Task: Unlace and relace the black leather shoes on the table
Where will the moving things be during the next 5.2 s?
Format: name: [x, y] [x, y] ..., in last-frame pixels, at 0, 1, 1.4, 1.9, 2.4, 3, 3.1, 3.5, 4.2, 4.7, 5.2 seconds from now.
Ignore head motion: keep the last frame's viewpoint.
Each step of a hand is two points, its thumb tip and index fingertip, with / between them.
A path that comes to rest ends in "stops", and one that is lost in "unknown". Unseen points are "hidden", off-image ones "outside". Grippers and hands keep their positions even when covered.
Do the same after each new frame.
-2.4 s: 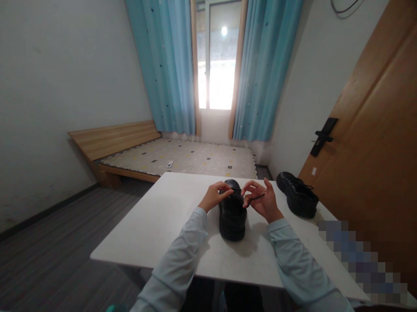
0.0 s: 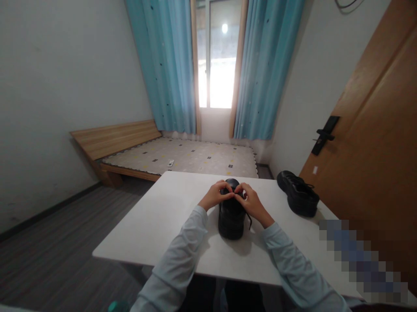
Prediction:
left hand: [235, 195]/[232, 194] [234, 195]/[232, 192] [230, 193]/[229, 191] [226, 189]/[227, 189] [216, 174]/[220, 183] [223, 177]/[222, 193] [225, 178]/[224, 187] [234, 191]/[231, 190] [235, 193]/[232, 192] [234, 191]/[232, 192] [231, 190]/[234, 189]
right hand: [235, 194]/[236, 193] [239, 191]/[240, 191] [241, 189]/[241, 189] [247, 185]/[250, 185] [279, 174]/[262, 180] [241, 190]/[240, 192] [242, 187]/[242, 192] [238, 191]/[240, 193] [236, 191]/[238, 193] [237, 189]/[239, 192] [237, 188]/[239, 191]

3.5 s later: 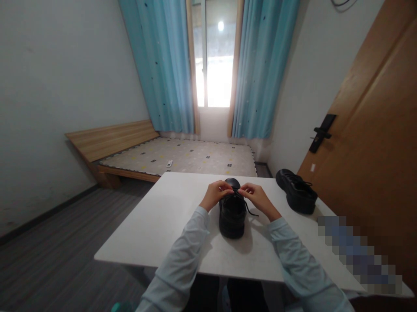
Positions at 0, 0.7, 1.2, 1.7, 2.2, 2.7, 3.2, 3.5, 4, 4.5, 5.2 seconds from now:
right hand: [238, 190]/[240, 192] [236, 191]/[238, 193] [237, 189]/[239, 192] [237, 188]/[239, 191] [238, 189]/[243, 186] [239, 191]/[240, 188] [251, 185]/[251, 186] [252, 183]/[254, 185] [243, 188]/[246, 190] [259, 181]/[261, 179] [237, 206]/[234, 185]

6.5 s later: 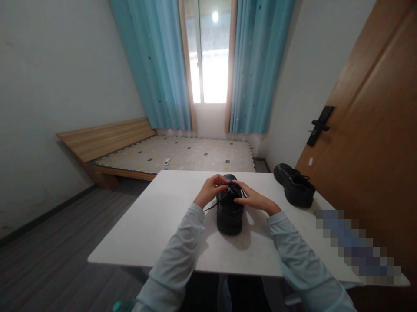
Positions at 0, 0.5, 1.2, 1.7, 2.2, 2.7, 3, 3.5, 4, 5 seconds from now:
left hand: [229, 187]/[226, 184] [221, 185]/[221, 184] [224, 180]/[221, 184] [224, 191]/[224, 189] [215, 181]/[215, 181] [212, 175]/[212, 176] [210, 174]/[210, 174] [209, 175]/[213, 174] [221, 179]/[222, 182] [226, 187]/[229, 186]
right hand: [234, 201]/[231, 181] [233, 200]/[230, 181] [234, 201]/[231, 181] [234, 201]/[231, 181] [234, 200]/[231, 181] [234, 200]/[230, 181] [234, 200]/[230, 180] [234, 200]/[231, 181] [240, 186]/[239, 186] [237, 184]/[238, 186]

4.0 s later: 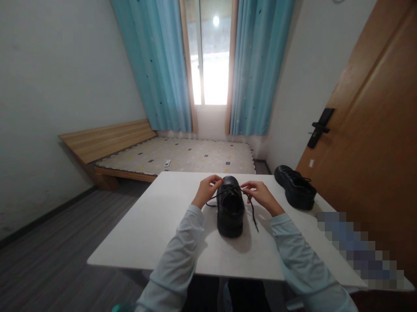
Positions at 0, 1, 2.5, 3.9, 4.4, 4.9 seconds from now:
left hand: [222, 181]/[223, 184] [227, 189]/[230, 188] [222, 185]/[227, 186] stops

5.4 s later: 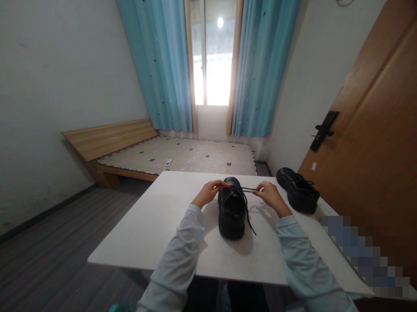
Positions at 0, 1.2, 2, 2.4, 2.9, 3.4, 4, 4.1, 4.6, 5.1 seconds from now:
right hand: [252, 191]/[256, 192] [255, 191]/[252, 188] [236, 200]/[235, 184] stops

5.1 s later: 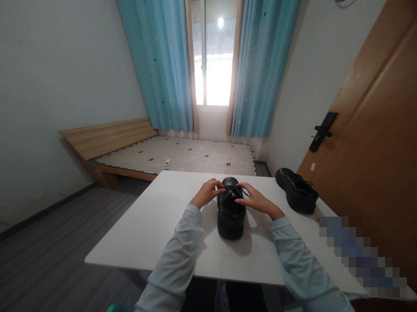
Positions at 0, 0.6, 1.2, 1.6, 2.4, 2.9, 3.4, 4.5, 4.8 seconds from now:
left hand: [225, 190]/[223, 191] [214, 183]/[212, 183] [218, 179]/[216, 179] [218, 179]/[216, 179] [217, 177]/[217, 176] [225, 186]/[224, 192] [224, 187]/[226, 185] [224, 188]/[231, 185] [224, 188]/[231, 185]
right hand: [236, 200]/[235, 185] [236, 200]/[235, 186] [237, 201]/[236, 186] [237, 200]/[236, 186] [236, 200]/[235, 186] [239, 189]/[237, 187] [240, 189]/[240, 189] [239, 185]/[242, 187] [246, 181]/[247, 182]

